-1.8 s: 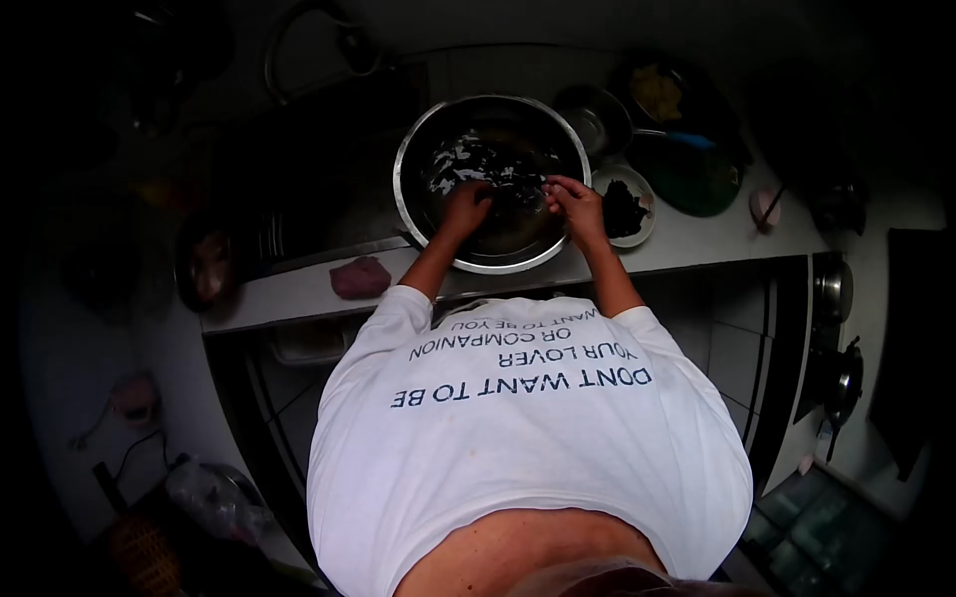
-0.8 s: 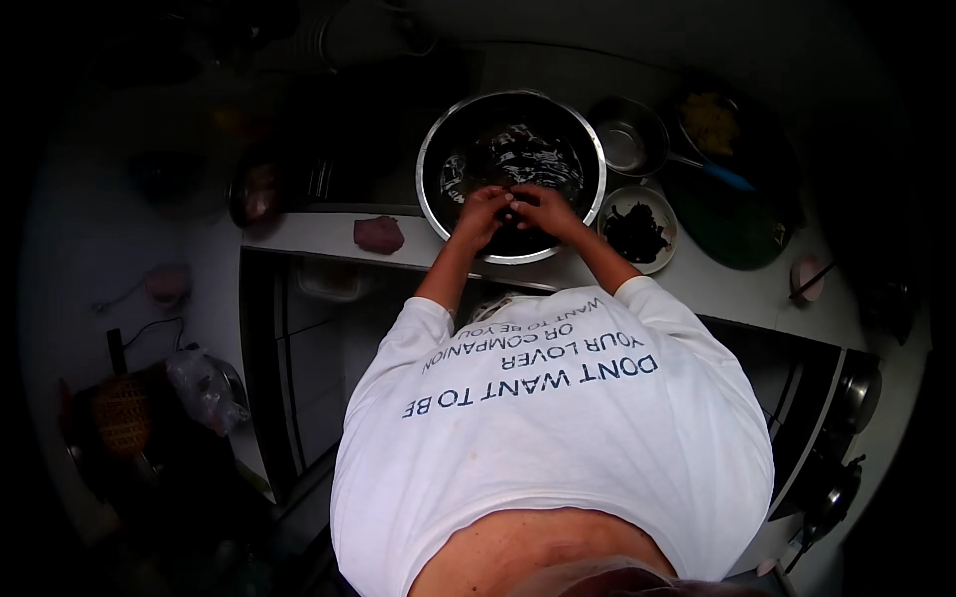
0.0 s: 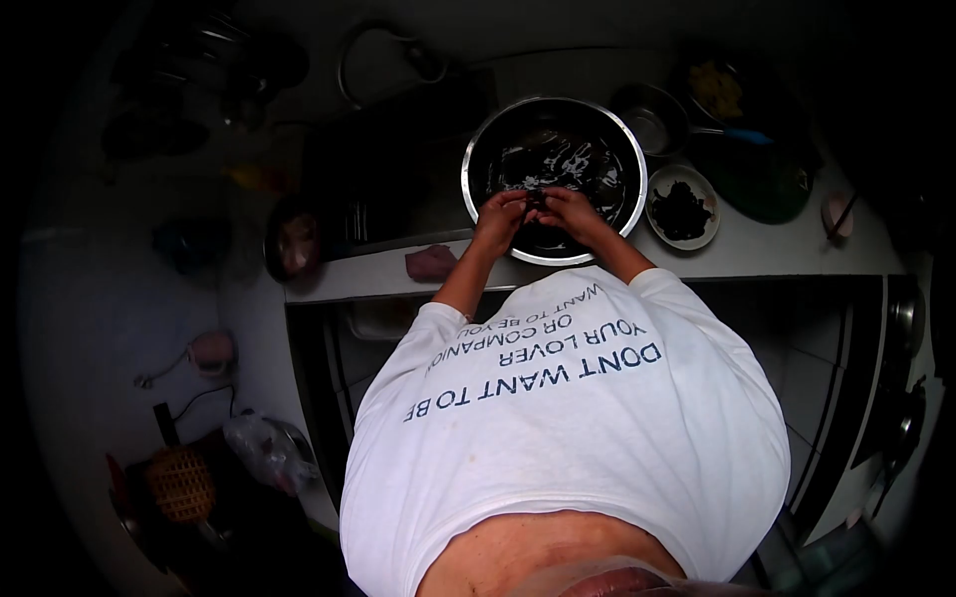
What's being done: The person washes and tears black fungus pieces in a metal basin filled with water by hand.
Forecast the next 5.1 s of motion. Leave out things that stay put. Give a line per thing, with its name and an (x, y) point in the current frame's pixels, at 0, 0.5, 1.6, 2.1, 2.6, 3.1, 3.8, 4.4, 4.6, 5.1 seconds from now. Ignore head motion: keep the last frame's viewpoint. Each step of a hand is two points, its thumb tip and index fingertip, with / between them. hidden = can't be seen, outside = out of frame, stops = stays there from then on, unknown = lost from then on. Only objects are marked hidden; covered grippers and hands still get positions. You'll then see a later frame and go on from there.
black fungus piece: (535, 201) (534, 203) (557, 200) (553, 194) (547, 198) (547, 201) (617, 176) hidden hidden hidden
left hand: (524, 205)/(525, 193) (510, 203)/(517, 189) (538, 188)/(546, 190) (523, 173)/(546, 174) (515, 177)/(534, 174) (523, 183)/(539, 179) (535, 201)/(537, 189) (568, 223)/(575, 211) (563, 211)/(561, 202) (532, 189)/(535, 190)
right hand: (547, 200)/(541, 195) (542, 191)/(542, 187) (565, 200)/(556, 198) (546, 198)/(551, 189) (555, 197)/(549, 192) (557, 204)/(547, 197) (626, 174)/(625, 171) (629, 174)/(625, 163) (585, 197)/(581, 183) (560, 188)/(555, 184)

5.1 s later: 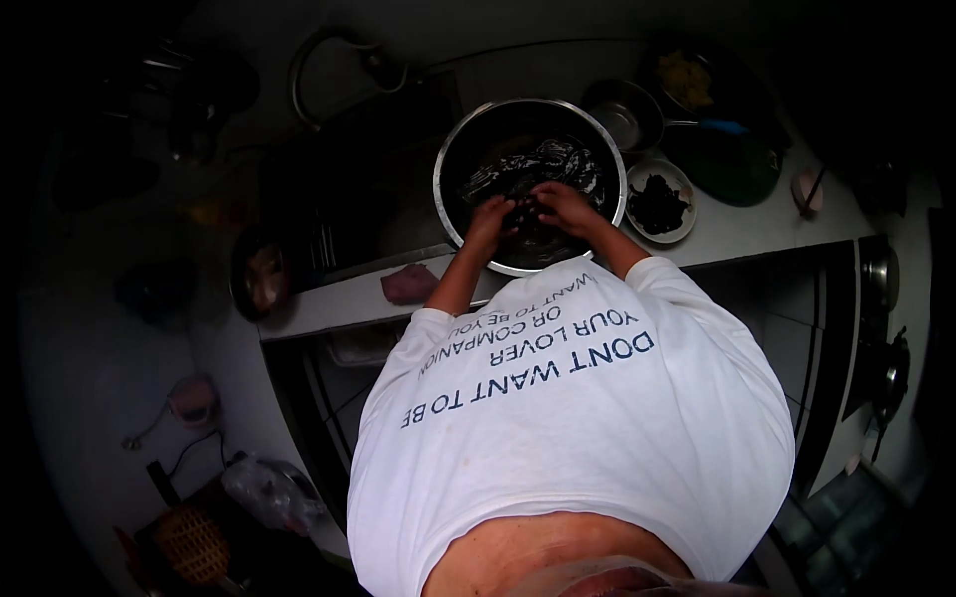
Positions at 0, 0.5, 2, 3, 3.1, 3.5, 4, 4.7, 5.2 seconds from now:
left hand: (512, 202)/(514, 201) (516, 202)/(518, 202) (527, 209)/(524, 209) (524, 211)/(521, 220) (523, 209)/(522, 219) (497, 190)/(519, 208) (530, 215)/(529, 222) stops

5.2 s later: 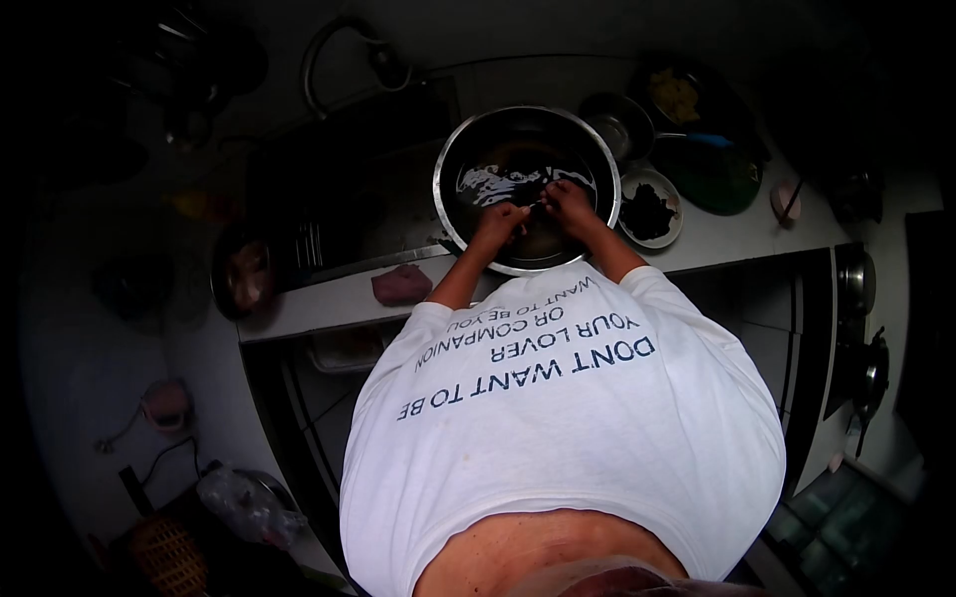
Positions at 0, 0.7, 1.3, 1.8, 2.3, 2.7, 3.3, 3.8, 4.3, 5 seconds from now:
left hand: (526, 212)/(526, 221) (528, 211)/(522, 220) (514, 210)/(517, 200) (518, 210)/(519, 208) (521, 204)/(521, 212) (519, 210)/(517, 214) (505, 202)/(507, 202) (510, 203)/(513, 208) (514, 211)/(516, 201) (520, 212)/(517, 202)
right hand: (547, 186)/(545, 188) (530, 206)/(529, 207) (542, 198)/(536, 197) (524, 209)/(524, 209) (531, 196)/(533, 198) (526, 211)/(529, 207) (530, 197)/(531, 197) (539, 201)/(540, 197) (544, 199)/(543, 204) (541, 208)/(537, 209)

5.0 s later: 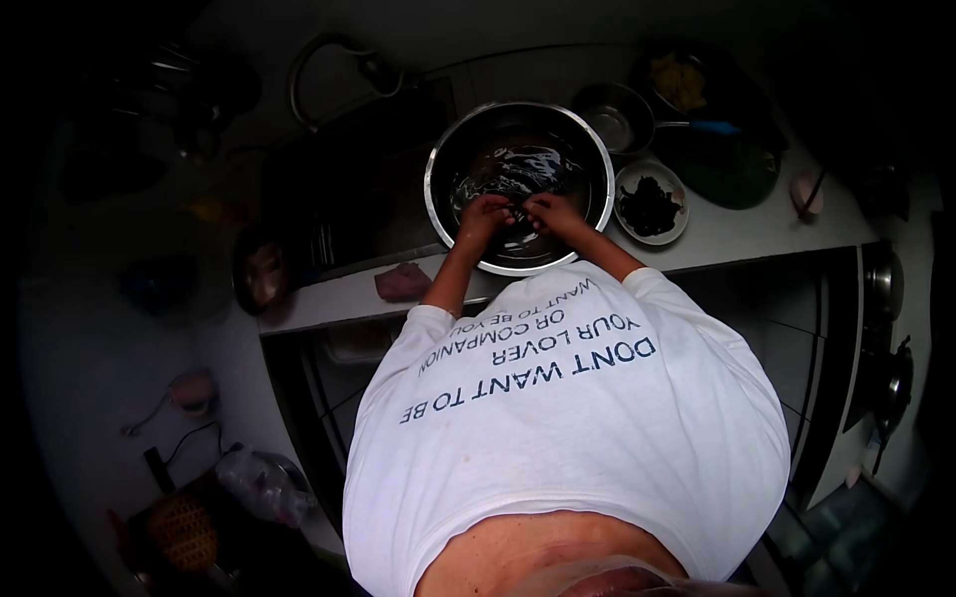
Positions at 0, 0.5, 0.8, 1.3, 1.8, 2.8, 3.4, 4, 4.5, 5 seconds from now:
black fungus piece: (517, 212) (510, 209) (516, 209) (509, 208) (511, 211) (522, 203) (509, 213) (549, 200) (529, 204) (546, 196)
left hand: (507, 212)/(505, 201) (504, 206)/(499, 200) (506, 210)/(503, 203) (506, 210)/(504, 200) (505, 210)/(505, 203) (486, 195)/(499, 196) (502, 215)/(502, 199) (504, 214)/(506, 205) (527, 196)/(529, 187) (534, 214)/(539, 184)
right hand: (528, 207)/(527, 207) (518, 209)/(517, 212) (528, 204)/(524, 206) (513, 205)/(511, 208) (520, 210)/(517, 215) (542, 206)/(538, 207) (514, 219)/(516, 208) (549, 195)/(549, 196) (533, 195)/(528, 198) (555, 189)/(555, 193)

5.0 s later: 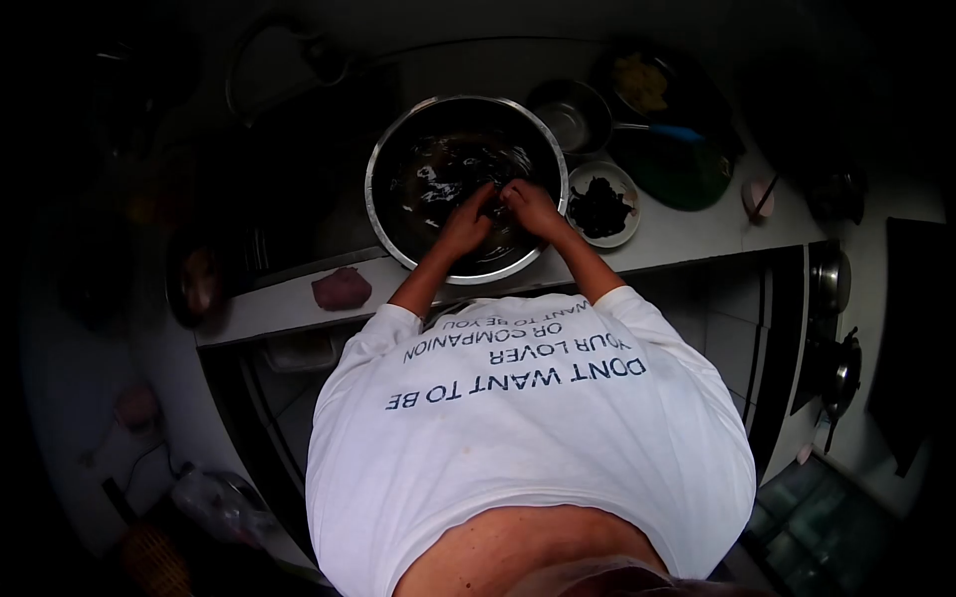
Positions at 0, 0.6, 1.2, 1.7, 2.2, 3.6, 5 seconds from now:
left hand: (483, 217)/(490, 186) (505, 225)/(513, 218) (473, 201)/(471, 200) (473, 203)/(474, 198) (481, 212)/(475, 210) (467, 195)/(468, 191) (435, 177)/(456, 180)
right hand: (507, 192)/(507, 196) (612, 184)/(612, 178) (503, 185)/(501, 183) (475, 200)/(471, 194) (482, 211)/(485, 210) (490, 197)/(489, 192) (486, 218)/(483, 214)

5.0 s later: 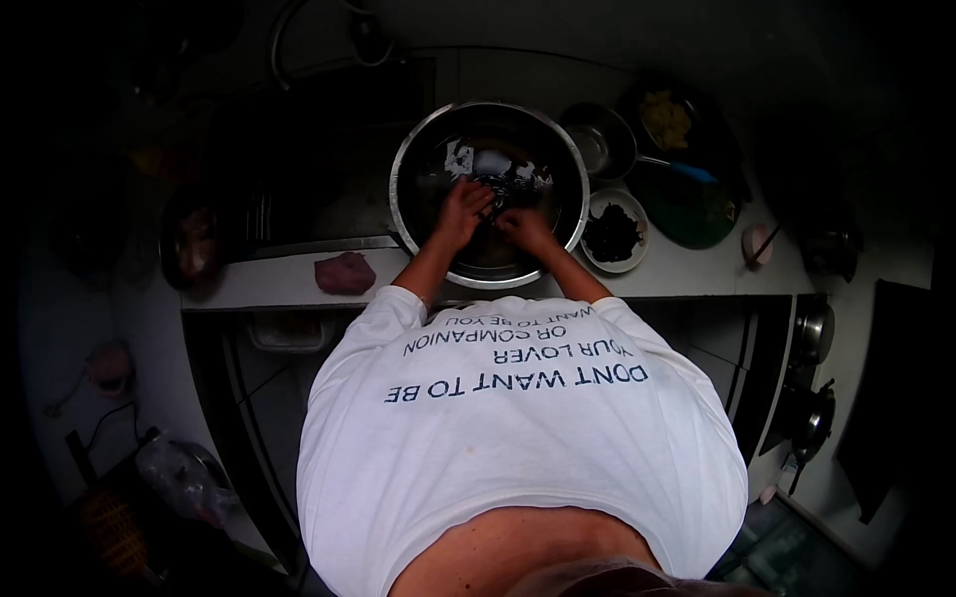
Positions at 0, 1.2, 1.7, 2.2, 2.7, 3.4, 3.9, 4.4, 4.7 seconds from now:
left hand: (462, 177)/(480, 184) (490, 243)/(492, 239) (499, 210)/(496, 204) (501, 208)/(504, 209) (500, 216)/(505, 205) (499, 216)/(497, 198) (484, 192)/(495, 200) (464, 179)/(492, 190) (477, 186)/(500, 186)
right hand: (503, 226)/(500, 222) (530, 199)/(528, 199) (528, 202)/(525, 208) (513, 212)/(513, 213) (516, 207)/(517, 208) (504, 222)/(510, 216) (517, 215)/(519, 211) (511, 224)/(500, 220) (502, 223)/(503, 219)

